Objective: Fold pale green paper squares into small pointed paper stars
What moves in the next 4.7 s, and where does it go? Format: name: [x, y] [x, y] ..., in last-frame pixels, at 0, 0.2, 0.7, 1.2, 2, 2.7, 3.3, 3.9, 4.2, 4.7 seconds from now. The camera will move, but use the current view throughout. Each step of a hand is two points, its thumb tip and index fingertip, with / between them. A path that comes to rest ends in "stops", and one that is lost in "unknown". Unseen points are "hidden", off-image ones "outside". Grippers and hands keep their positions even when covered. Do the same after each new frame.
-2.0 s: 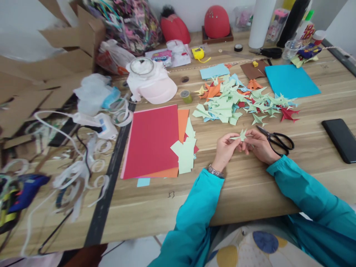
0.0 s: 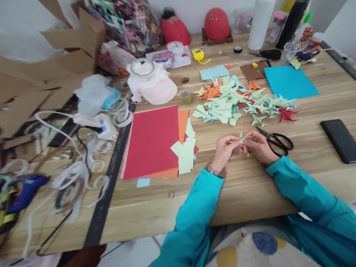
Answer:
right hand: [244, 142]/[245, 140] [244, 142]/[246, 141] [245, 142]/[245, 144] [245, 142]/[247, 142] [245, 143]/[245, 139] [245, 141]/[244, 146] [243, 142]/[245, 150] stops

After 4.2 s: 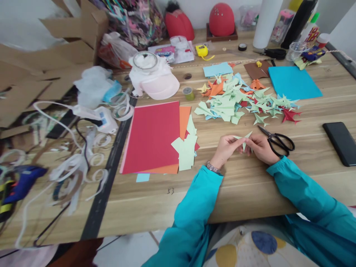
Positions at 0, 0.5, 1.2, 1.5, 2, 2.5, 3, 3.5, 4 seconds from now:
left hand: [246, 140]/[245, 145] [245, 138]/[243, 144] [244, 138]/[243, 144] [245, 138]/[243, 144] [243, 136]/[244, 142] [242, 136]/[243, 141] stops

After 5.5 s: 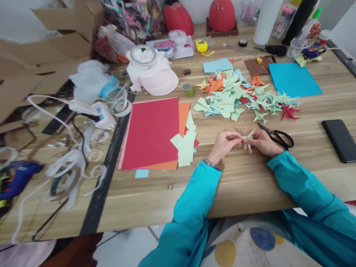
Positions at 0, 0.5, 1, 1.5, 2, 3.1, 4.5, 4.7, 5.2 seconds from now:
left hand: [243, 140]/[243, 140] [243, 136]/[241, 136] [244, 134]/[242, 137] [244, 134]/[242, 137] [244, 134]/[242, 138] [246, 135]/[243, 137] [242, 132]/[240, 137] [241, 132]/[240, 136] [246, 136]/[242, 139]

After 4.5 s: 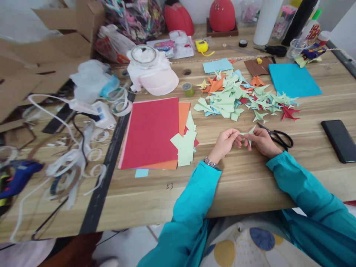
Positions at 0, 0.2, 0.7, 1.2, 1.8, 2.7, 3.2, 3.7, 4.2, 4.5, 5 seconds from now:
left hand: [241, 132]/[240, 137] [240, 131]/[240, 136] [246, 136]/[242, 139] [243, 134]/[241, 138] [242, 133]/[241, 137] [243, 133]/[241, 139] [242, 133]/[239, 134] [244, 136]/[241, 137] [245, 137]/[243, 139] stops

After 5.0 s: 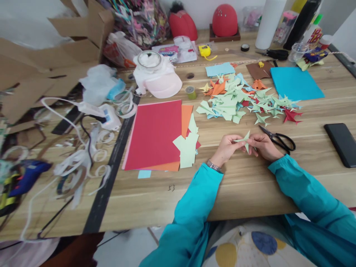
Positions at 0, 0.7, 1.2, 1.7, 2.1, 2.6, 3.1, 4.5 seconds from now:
left hand: [248, 142]/[247, 144] [247, 140]/[245, 143] [244, 138]/[242, 142] [247, 140]/[243, 143] [245, 138]/[245, 143] [245, 138]/[243, 141] [241, 134]/[239, 139] [245, 138]/[243, 140]

